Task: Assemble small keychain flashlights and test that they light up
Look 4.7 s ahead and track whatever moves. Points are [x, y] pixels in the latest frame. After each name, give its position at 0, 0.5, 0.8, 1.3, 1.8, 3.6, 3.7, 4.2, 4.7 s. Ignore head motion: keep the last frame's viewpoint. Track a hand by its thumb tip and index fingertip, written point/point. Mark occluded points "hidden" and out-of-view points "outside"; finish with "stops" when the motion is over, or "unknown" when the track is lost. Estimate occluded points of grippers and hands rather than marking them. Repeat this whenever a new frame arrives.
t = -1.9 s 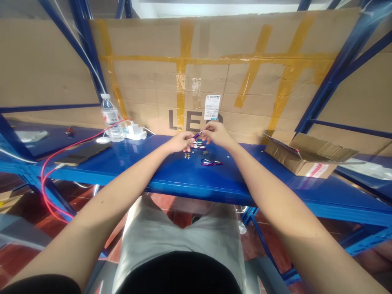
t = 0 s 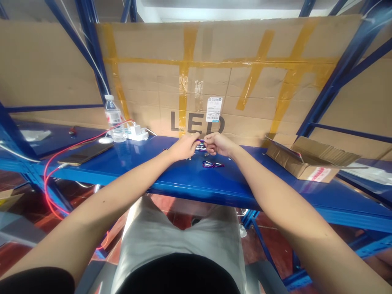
purple keychain flashlight: [202, 141] [201, 141] [201, 142] [202, 141] [200, 141] [187, 137] [187, 138] [189, 139] [195, 138]
flashlight end cap with purple clip: [219, 165] [219, 165] [219, 165] [219, 165] [219, 165] [219, 165] [219, 165] [216, 157] [202, 140]
left hand: [199, 142]/[200, 144] [200, 142]/[202, 143] [199, 140]/[199, 145] [201, 142]/[202, 142] [199, 142]/[202, 143] [189, 139]/[188, 139] [191, 139]/[189, 141] [193, 139]/[191, 144] [198, 141]/[197, 144]

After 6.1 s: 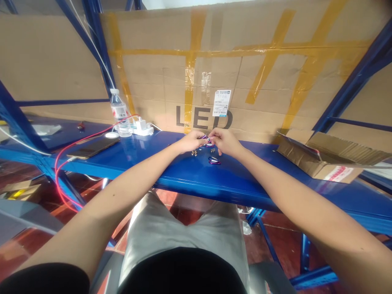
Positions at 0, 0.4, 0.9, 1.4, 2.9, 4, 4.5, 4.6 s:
left hand: [212, 141]/[203, 144] [208, 139]/[202, 143] [212, 142]/[207, 144] [214, 144]/[207, 146] [207, 136]/[205, 142] [202, 118]/[212, 126] [192, 116]/[214, 128] [192, 116]/[214, 128]
right hand: [212, 139]/[210, 141] [212, 139]/[210, 140] [213, 140]/[210, 141] [214, 143]/[213, 145] [217, 135]/[217, 137] [203, 141]/[204, 143] [200, 144]/[195, 148] [200, 145]/[195, 148]

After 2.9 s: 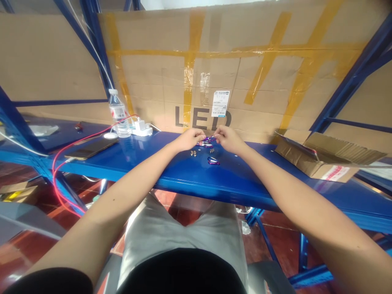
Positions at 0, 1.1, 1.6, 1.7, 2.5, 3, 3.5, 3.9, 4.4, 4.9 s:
purple keychain flashlight: [207, 138] [205, 139] [201, 143] stops
left hand: [206, 137]/[204, 142] [201, 118]/[212, 127] [191, 116]/[213, 128] stops
right hand: [216, 136]/[216, 137] [202, 141]/[204, 144] [199, 144]/[194, 149] [199, 145]/[194, 149] [201, 145]/[192, 145] stops

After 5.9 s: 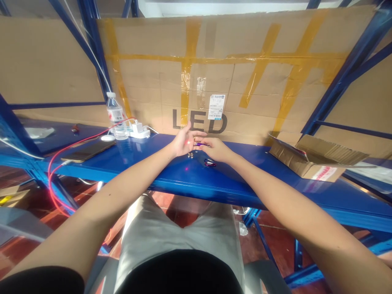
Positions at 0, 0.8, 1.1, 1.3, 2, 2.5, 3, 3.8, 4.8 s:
purple keychain flashlight: [200, 145] [200, 144] [200, 144] [202, 143] [201, 140] [192, 143] [192, 145] [186, 142] [172, 152]
flashlight end cap with purple clip: hidden hidden hidden hidden [209, 141] [199, 147] [199, 147] hidden hidden
left hand: [189, 118]/[208, 134] [189, 117]/[208, 134] [191, 118]/[207, 134] [203, 129]/[206, 136] [198, 142]/[197, 141] [194, 146]/[193, 146] [192, 149]/[192, 148] [189, 145]/[189, 144] [179, 152]/[181, 148]
right hand: [200, 147]/[189, 143] [199, 147]/[189, 143] [199, 147]/[190, 143] [202, 145]/[198, 143] [208, 143]/[208, 140] [208, 146]/[205, 148] [206, 147]/[205, 151] [206, 144]/[212, 150] [208, 144]/[212, 150]

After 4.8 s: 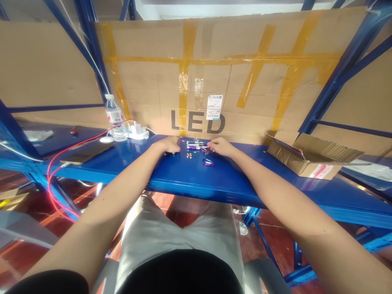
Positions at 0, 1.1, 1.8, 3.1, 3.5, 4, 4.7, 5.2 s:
blue-purple flashlight barrel: [205, 149] [202, 140] [204, 140] stops
small button battery stack: [187, 155] [187, 155] [187, 155] [187, 155] [187, 155] [188, 154] [198, 141] [202, 143]
left hand: [178, 153]/[180, 149] [197, 147]/[195, 143] [189, 156]/[192, 154] [186, 157]/[189, 157] [186, 157]/[188, 156] [187, 157]/[189, 156] [197, 143]/[197, 143] [201, 143]/[202, 144]
right hand: [207, 144]/[210, 150] [204, 141]/[206, 146] [205, 142]/[206, 147] [204, 144]/[205, 148] [204, 144]/[204, 147] stops

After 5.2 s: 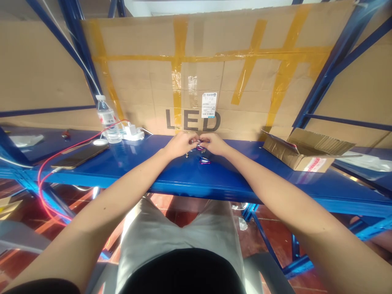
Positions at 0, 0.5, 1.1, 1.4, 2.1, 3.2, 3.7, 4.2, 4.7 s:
left hand: [196, 142]/[198, 143] [197, 143]/[197, 146] [197, 144]/[197, 147] [196, 143]/[198, 144] [195, 143]/[199, 145] [180, 153]/[185, 153] [181, 155]/[184, 153] [180, 157]/[183, 154] [180, 157]/[181, 154]

